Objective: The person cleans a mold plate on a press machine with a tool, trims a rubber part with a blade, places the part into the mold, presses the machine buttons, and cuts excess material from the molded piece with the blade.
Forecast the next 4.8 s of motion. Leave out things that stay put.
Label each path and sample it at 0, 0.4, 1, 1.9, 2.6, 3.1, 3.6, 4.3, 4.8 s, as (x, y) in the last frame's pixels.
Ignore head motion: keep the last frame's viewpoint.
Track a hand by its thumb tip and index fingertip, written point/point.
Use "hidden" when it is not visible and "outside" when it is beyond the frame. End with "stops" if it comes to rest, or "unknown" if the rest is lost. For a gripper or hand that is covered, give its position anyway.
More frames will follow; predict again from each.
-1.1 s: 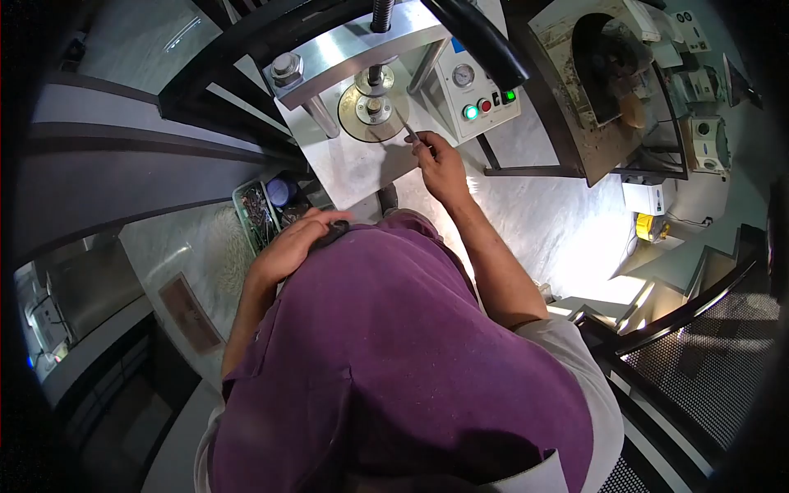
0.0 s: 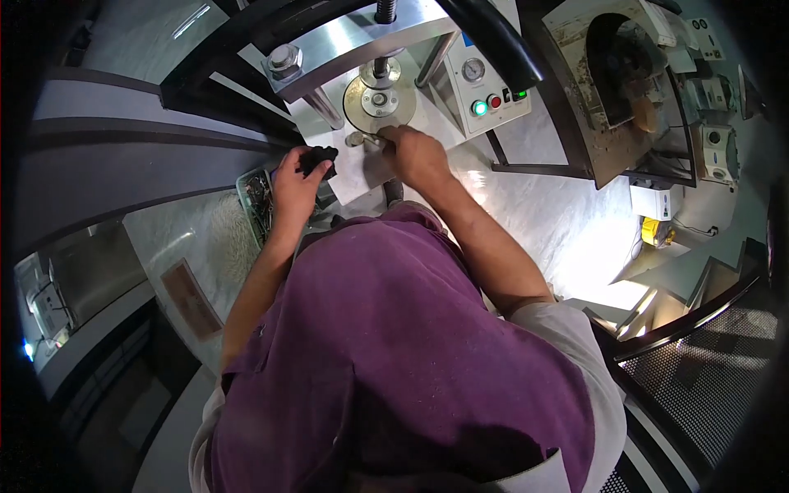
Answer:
thin metal blade tool: (374, 138) (377, 160) (369, 153) (363, 164) (362, 167) (365, 168) (366, 160) (364, 168) (359, 168)
black rubbery piece: (318, 160) (321, 159) (339, 148) (350, 149) (350, 150) (349, 154) (335, 152) (350, 147) (336, 164)
small round metal disc: (354, 139) (353, 147) (353, 147) (353, 147) (353, 147) (353, 147) (353, 147) (354, 152) (350, 157)
left hand: (327, 162)/(311, 151) (326, 161)/(314, 143) (339, 151)/(332, 137) (352, 149)/(344, 141) (353, 151)/(343, 143) (353, 156)/(342, 149) (339, 149)/(328, 143) (343, 150)/(355, 136) (335, 166)/(326, 156)
right hand: (388, 147)/(388, 137) (392, 171)/(399, 164) (379, 173)/(386, 161) (368, 179)/(374, 166) (365, 179)/(372, 170) (370, 180)/(373, 170) (372, 176)/(378, 166) (370, 179)/(372, 167) (368, 181)/(371, 168)

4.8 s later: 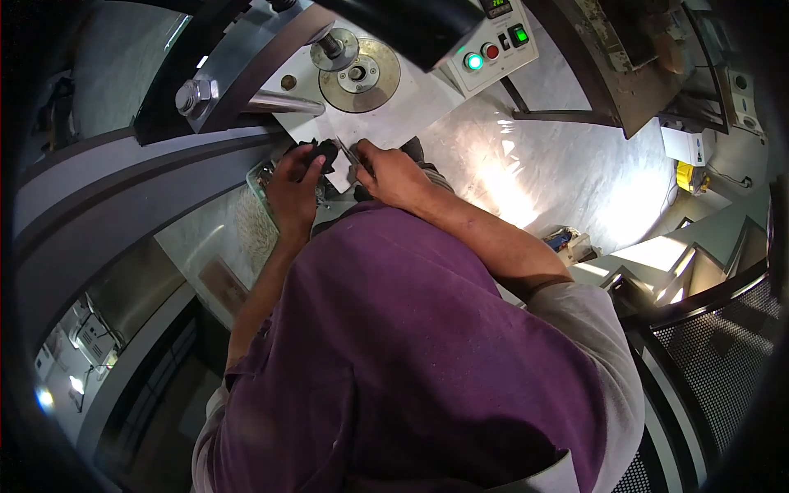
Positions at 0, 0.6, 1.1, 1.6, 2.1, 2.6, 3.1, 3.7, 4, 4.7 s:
thin metal blade tool: (348, 153) (353, 160) (351, 158) (350, 156) (374, 120) (557, 37) (542, 50) (582, 46) (579, 33) hidden
black rubbery piece: (323, 154) (320, 142) (318, 150) (321, 144) (285, 154) hidden hidden hidden (330, 226) (409, 242)
left hand: (321, 157)/(311, 147) (316, 151)/(316, 137) (322, 157)/(315, 144) (319, 152)/(316, 138) (280, 160)/(272, 147) (277, 208)/(274, 202) (286, 222)/(286, 218) (295, 214)/(295, 212) (322, 220)/(323, 218) (392, 231)/(403, 239)
right hand: (360, 166)/(361, 150) (360, 171)/(360, 155) (359, 170)/(361, 154) (358, 168)/(356, 152) (380, 135)/(385, 125) (522, 35)/(544, 46) (491, 53)/(534, 53) (571, 51)/(564, 62) (564, 25)/(567, 45) outside/(469, 2)

